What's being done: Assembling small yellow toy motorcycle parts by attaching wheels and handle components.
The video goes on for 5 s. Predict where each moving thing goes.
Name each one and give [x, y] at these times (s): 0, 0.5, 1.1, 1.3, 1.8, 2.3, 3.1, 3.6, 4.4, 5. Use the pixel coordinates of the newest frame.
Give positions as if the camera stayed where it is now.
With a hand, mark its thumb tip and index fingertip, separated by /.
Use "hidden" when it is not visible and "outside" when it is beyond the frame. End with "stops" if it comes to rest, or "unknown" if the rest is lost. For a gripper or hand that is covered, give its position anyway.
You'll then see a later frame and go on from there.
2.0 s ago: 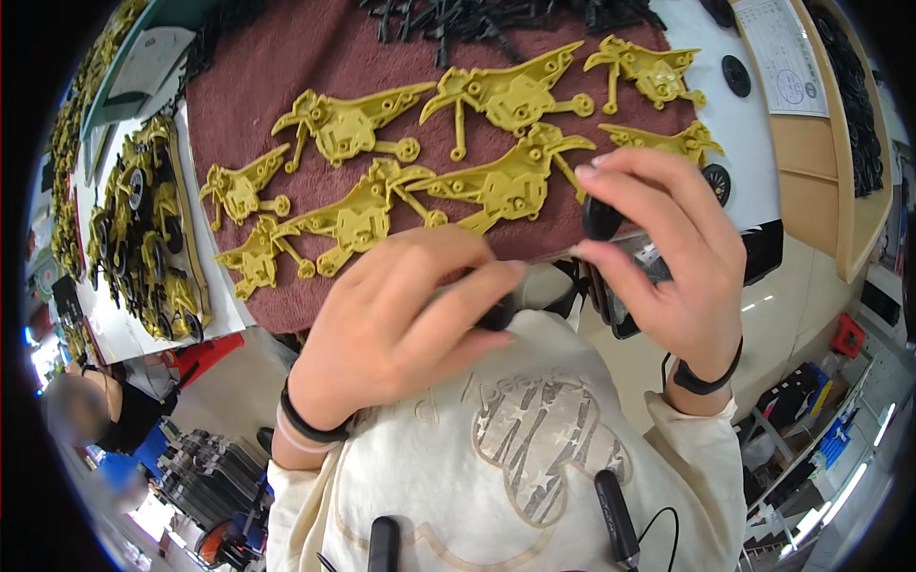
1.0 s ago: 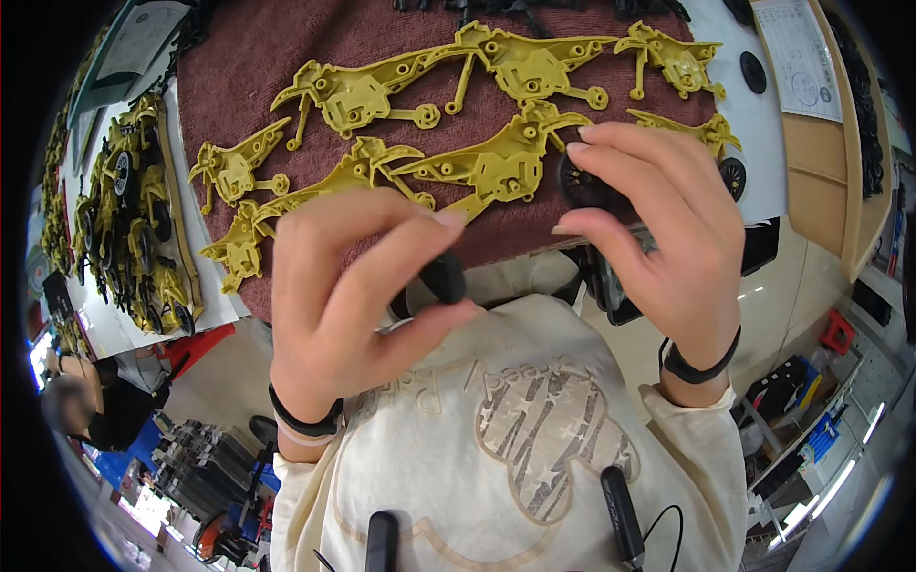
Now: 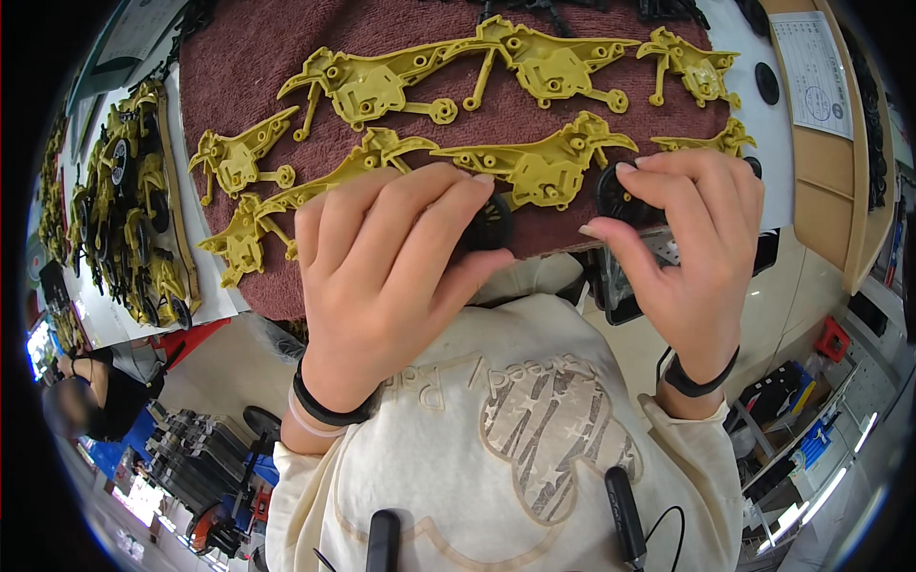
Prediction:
black spoked toy wheel: [647, 207] [673, 197] stops
black spoked toy wheel: hidden hidden hidden hidden hidden hidden outside [296, 249] [304, 283] [342, 245]
black spoked toy wheel: [767, 83] [767, 83] [762, 116] [763, 125] [763, 132] [764, 134] [771, 187] [448, 220] [435, 218] [445, 220]
left hand: [488, 265]/[473, 190] [464, 300]/[441, 177] outside outside outside outside [559, 82]/outside [312, 268]/[280, 222] [344, 304]/[272, 249] [362, 274]/[311, 221]
right hand: [608, 227]/[636, 181] [781, 165]/[787, 120] [757, 147]/[752, 112] [758, 149]/[753, 117] [760, 154]/[758, 124] [762, 151]/[759, 123] [745, 214]/[771, 148] [476, 235]/[427, 184] [451, 255]/[435, 208] [461, 261]/[445, 211]

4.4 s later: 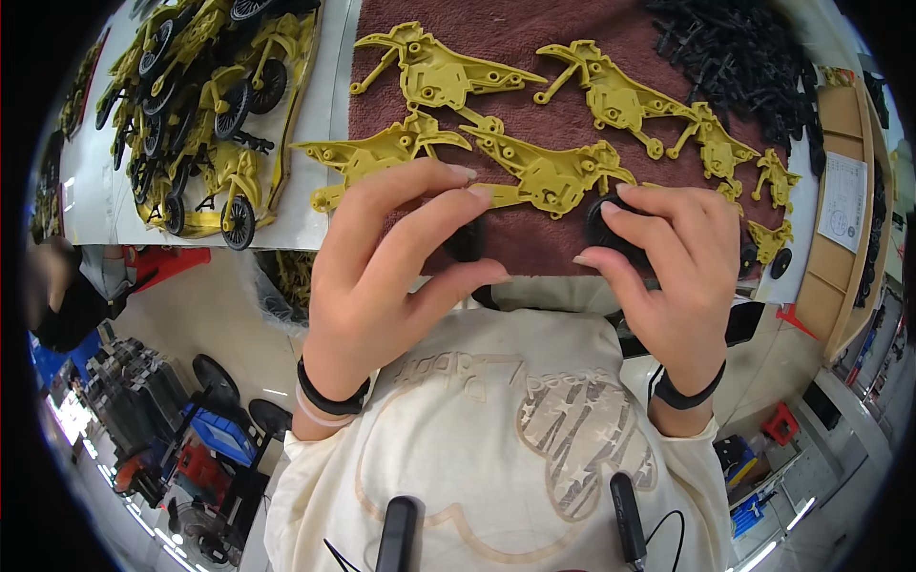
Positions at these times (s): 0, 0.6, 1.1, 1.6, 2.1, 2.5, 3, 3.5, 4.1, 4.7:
black spoked toy wheel: [464, 239] [497, 215] [526, 215] stops
black spoked toy wheel: [613, 225] [623, 230] [664, 245] stops
black spoked toy wheel: hidden hidden hidden hidden hidden [847, 88] [274, 299] [293, 260] [337, 199] [318, 209]
black spoked toy wheel: hidden hidden hidden [810, 163] [802, 187] [825, 227] [561, 236] [462, 200] [455, 199] [497, 206]
left hand: [495, 275]/[472, 189] [498, 250]/[501, 180] [510, 349]/[545, 234] [799, 131]/[805, 116] [779, 121]/[782, 89] [833, 119]/[834, 72] [306, 331]/[245, 258] [336, 280]/[283, 229] [364, 232]/[328, 182] [469, 233]/[466, 168]
right hand: [600, 258]/[621, 217] [606, 265]/[629, 222] [774, 206]/[794, 162] [790, 189]/[804, 161] [791, 194]/[802, 173] [805, 239]/[824, 209] [557, 265]/[547, 192] [462, 237]/[457, 177] [461, 242]/[457, 184] [522, 239]/[520, 170]

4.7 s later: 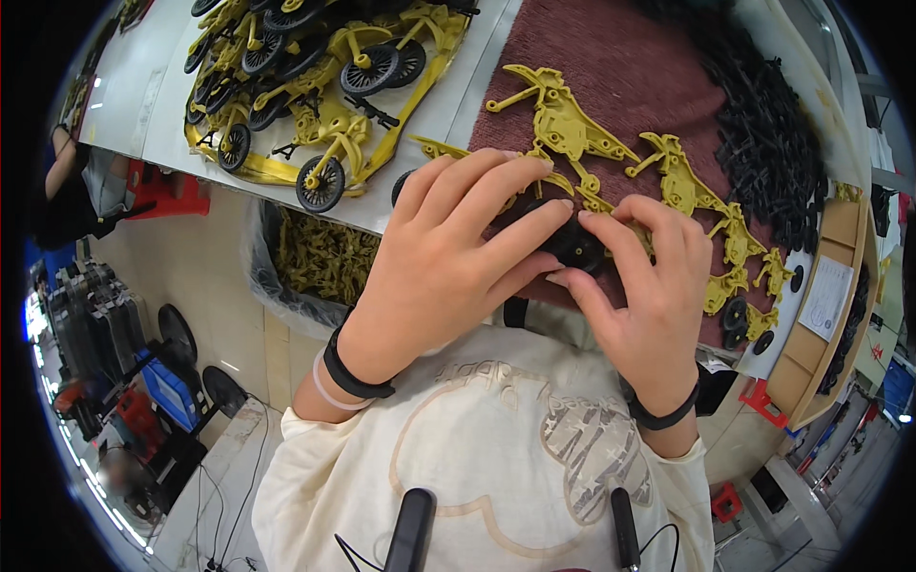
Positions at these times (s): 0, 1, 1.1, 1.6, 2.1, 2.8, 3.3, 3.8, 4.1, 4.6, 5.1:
black spoked toy wheel: [575, 246] [560, 232] stops
black toy handlebar: hidden hidden hidden hidden hidden [787, 211] [705, 208] [667, 238] [689, 246] [679, 240] [665, 247]
small black toy kickstand: hidden hidden hidden hidden hidden hidden [548, 334] [597, 313] hidden hidden hidden
left hand: [538, 262]/[561, 208] [694, 144]/[693, 120] [717, 149]/[714, 120] [720, 59]/[711, 42] [626, 10]/outside [608, 161]/[631, 138] [542, 334]/[536, 328] [588, 328]/[566, 324] [605, 317]/[576, 329] [584, 320]/[586, 325] [592, 316]/[586, 320]
right hand: [577, 278]/[598, 222] [720, 330]/[752, 290] [733, 335]/[764, 299] [793, 258]/[799, 238] [728, 159]/[729, 142] [785, 228]/[796, 207] [702, 218]/[696, 194] [669, 241]/[664, 225] [689, 265]/[687, 234] [668, 254]/[678, 228] [669, 277]/[687, 255]

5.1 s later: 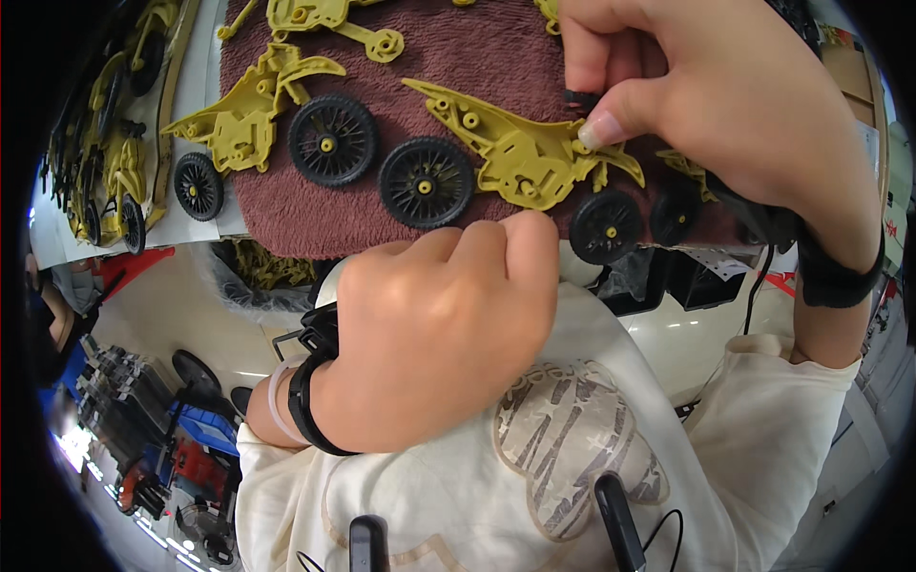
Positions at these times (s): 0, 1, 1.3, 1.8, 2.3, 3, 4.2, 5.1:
black spoked toy wheel: [607, 229] [607, 229] [607, 229] [607, 229] [607, 229] hidden [673, 221] hidden
black toy handlebar: [582, 100] [595, 98] [595, 98] [595, 98] [595, 98] [603, 91] [614, 103] [733, 349]
yellow motorcycle body half: outside outside [751, 19] [593, 174] [557, 162] [566, 164] [573, 161] [563, 282]
yellow motorcycle body half: [527, 154] [527, 154] [527, 154] hidden hidden hidden hidden [577, 271]
left hand: [512, 243]/[496, 255] [486, 291]/[473, 286] [418, 275]/[392, 233] [487, 225]/[537, 111] [453, 213]/[499, 112] [470, 189]/[517, 99] [461, 200]/[518, 112] [547, 394]/[487, 205]
right hand: [608, 152]/[633, 105] outside [806, 209]/[814, 33] [609, 236]/[641, 142] [579, 194]/[607, 132] [574, 182]/[598, 141] [585, 187]/[671, 136] [588, 387]/[650, 216]

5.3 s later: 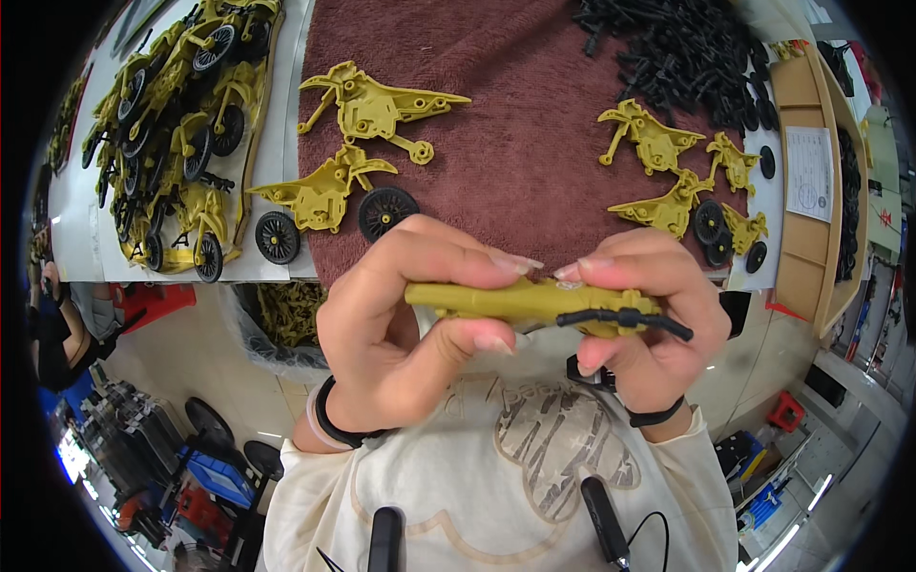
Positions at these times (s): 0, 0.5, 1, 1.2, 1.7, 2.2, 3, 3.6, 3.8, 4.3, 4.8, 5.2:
black spoked toy wheel: hidden [478, 248] [489, 279] [472, 281] hidden hidden hidden hidden hidden [231, 261] hidden hidden
black spoked toy wheel: hidden hidden [645, 284] [649, 297] [632, 349] [627, 359] [627, 326] [606, 389] [617, 353] [76, 251] [139, 174] hidden
black toy handlebar: [625, 317] [687, 275] hidden hidden hidden hidden hidden hidden hidden hidden hidden hidden
small black toy kickstand: hidden hidden [507, 286] [511, 290] [495, 310] [479, 316] [487, 281] [472, 337] [480, 323] hidden hidden hidden
yellow motorcycle body half: [532, 305] [594, 271] [580, 290] [579, 296] [564, 320] [551, 326] [551, 299] [551, 336] [561, 318] [165, 205] [141, 122] hidden
yellow motorcycle body half: [532, 289] [557, 278] [579, 268] [578, 274] [569, 302] [558, 307] [556, 281] [566, 317] [568, 302] [171, 195] [143, 117] hidden
left hand: [528, 365]/[488, 267] [530, 344]/[515, 219] [537, 319]/[517, 246] [532, 315]/[520, 252] [506, 308]/[512, 278] [501, 313]/[500, 282] [514, 318]/[498, 259] [476, 317]/[499, 299] [486, 312]/[493, 280] [156, 244]/[137, 190] [127, 141]/[110, 107] [188, 105]/[152, 57]
right hand: [554, 363]/[584, 260] [619, 348]/[637, 244] [556, 320]/[583, 225] [538, 322]/[565, 244] [503, 339]/[536, 272] [494, 351]/[528, 277] [527, 305]/[536, 251] [497, 350]/[518, 288] [495, 325]/[518, 265] [525, 380]/[521, 189] [481, 308]/[477, 256] [502, 279]/[487, 253]

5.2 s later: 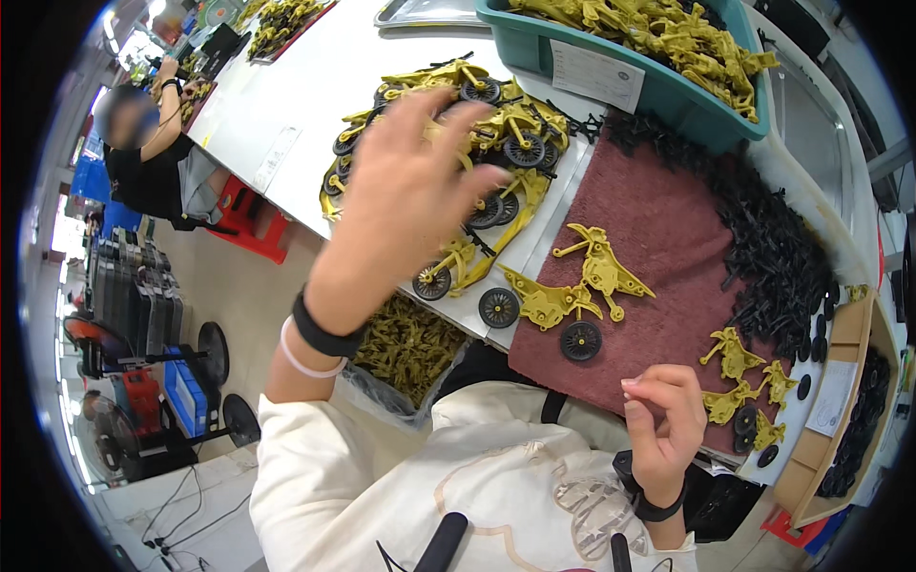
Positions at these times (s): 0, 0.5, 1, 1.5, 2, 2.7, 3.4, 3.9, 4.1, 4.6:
tray piled with yellow toy motorcycles: [451, 172] [430, 153] [339, 129] [252, 100] [265, 93] stops
empty metal tray: [432, 13] [432, 13] [432, 13] [432, 13] outside outside [309, 145] [398, 151] [426, 133] [431, 133]
left hand: [497, 174]/[485, 109] [517, 221]/[536, 159] [395, 152]/[406, 98] [318, 82]/[320, 55] [437, 33]/[440, 23] outside [385, 252]/[389, 233] [472, 237]/[468, 230] [433, 254]/[431, 218] [431, 216]/[422, 185]
right hand: [625, 403]/[629, 385] [637, 413]/[639, 402] [637, 404]/[635, 397] [619, 378]/[619, 367] [617, 360]/[615, 350] [614, 377]/[611, 366] [592, 406]/[586, 394] [626, 423]/[625, 412] [639, 426]/[638, 415] [622, 429]/[621, 418]

